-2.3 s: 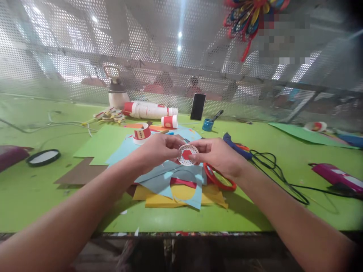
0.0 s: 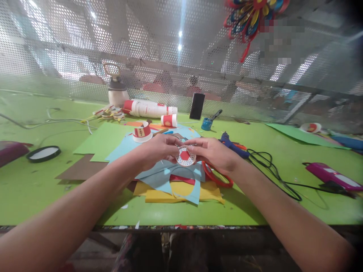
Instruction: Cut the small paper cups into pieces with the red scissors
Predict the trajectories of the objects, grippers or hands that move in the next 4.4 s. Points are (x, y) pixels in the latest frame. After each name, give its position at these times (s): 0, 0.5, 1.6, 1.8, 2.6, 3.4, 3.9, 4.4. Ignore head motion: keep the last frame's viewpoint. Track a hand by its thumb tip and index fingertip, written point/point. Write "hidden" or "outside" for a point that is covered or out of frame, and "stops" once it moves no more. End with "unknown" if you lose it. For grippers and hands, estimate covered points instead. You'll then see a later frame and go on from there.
dotted paper cup base with red hexagon: (185, 156) (186, 154) (184, 144) (184, 144) (183, 143) (178, 145) (177, 146) (182, 138)
left hand: (185, 152)/(186, 150) (184, 150)/(186, 143) (185, 146)/(182, 138) (184, 144)/(182, 138) (184, 141)/(182, 138) (186, 146)/(182, 141) (183, 146)/(179, 136) (176, 126)/(185, 137)
right hand: (184, 149)/(180, 146) (181, 154)/(178, 144) (191, 140)/(189, 140) (190, 143)/(188, 142) (186, 146)/(189, 145) (183, 148)/(185, 150) (183, 148)/(184, 153) (188, 144)/(189, 143)

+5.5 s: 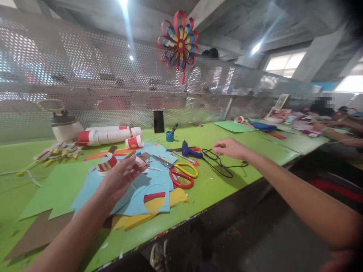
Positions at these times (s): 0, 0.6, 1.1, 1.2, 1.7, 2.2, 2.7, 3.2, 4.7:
dotted paper cup base with red hexagon: (141, 162) (131, 160) (131, 159) (131, 158) (129, 156) stops
red-handled scissors: (175, 172) (175, 172) (175, 172) (162, 177) (166, 169) (138, 169) (143, 167) (146, 165) (143, 165)
left hand: (136, 158)/(141, 159) (132, 155)/(133, 157) (130, 153)/(134, 152) (129, 153)/(132, 148) (138, 159)/(133, 146) (130, 161)/(126, 145) (137, 159)/(127, 148) (138, 159)/(126, 147) (142, 159)/(129, 148)
right hand: (210, 149)/(212, 151) (185, 155)/(185, 152) (179, 176)/(174, 164) (178, 176)/(174, 165) (179, 170)/(177, 164) (168, 167)/(164, 159) (173, 179)/(168, 170) (173, 176)/(169, 172) (180, 176)/(173, 173)

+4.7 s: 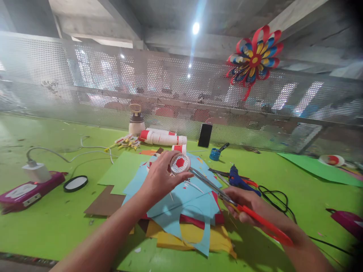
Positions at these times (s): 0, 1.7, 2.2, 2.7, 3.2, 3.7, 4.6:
dotted paper cup base with red hexagon: (180, 163) (187, 168) (186, 174) (185, 173) (185, 171) stops
red-handled scissors: (238, 207) (250, 219) (242, 221) (242, 223) stops
left hand: (193, 173)/(182, 157) (191, 183)/(191, 152) (190, 194)/(194, 157) (186, 192)/(192, 156) (188, 190)/(190, 158) (186, 189)/(189, 157) (186, 187)/(190, 156)
right hand: (236, 216)/(220, 203) (236, 221)/(229, 205) (236, 223)/(226, 206) (234, 220)/(225, 205) stops

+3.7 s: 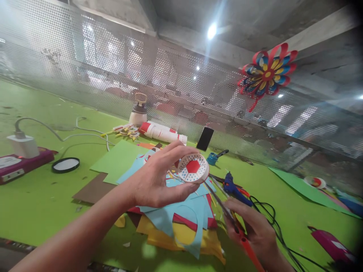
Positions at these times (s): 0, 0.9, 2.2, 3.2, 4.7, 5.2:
dotted paper cup base with red hexagon: (193, 168) (192, 169) (193, 169) (192, 169) (195, 180) (195, 180)
left hand: (192, 189)/(199, 156) (193, 187)/(200, 155) (196, 189)/(200, 156) (192, 186)/(200, 158) (193, 204)/(208, 165) (193, 202)/(208, 164)

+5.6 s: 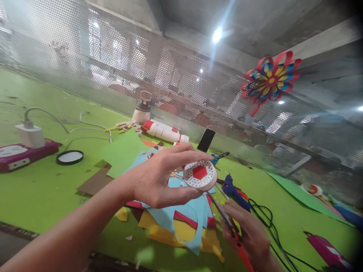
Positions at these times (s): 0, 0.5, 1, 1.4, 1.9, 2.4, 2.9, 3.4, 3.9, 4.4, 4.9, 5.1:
left hand: (197, 195)/(213, 161) (195, 195)/(213, 162) (194, 193)/(213, 163) (194, 191)/(208, 159) stops

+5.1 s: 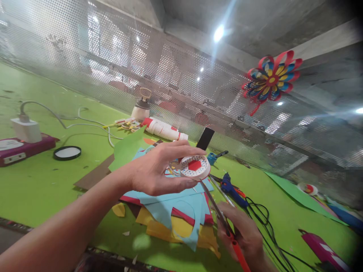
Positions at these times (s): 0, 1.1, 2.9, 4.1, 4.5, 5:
left hand: (192, 184)/(206, 157) (191, 177)/(200, 149) (173, 183)/(205, 161) (174, 182)/(204, 160) (175, 182)/(203, 160) (177, 181)/(202, 160)
right hand: (222, 225)/(213, 213) (218, 217)/(212, 207) (219, 218)/(207, 216) (216, 226)/(206, 213) unknown

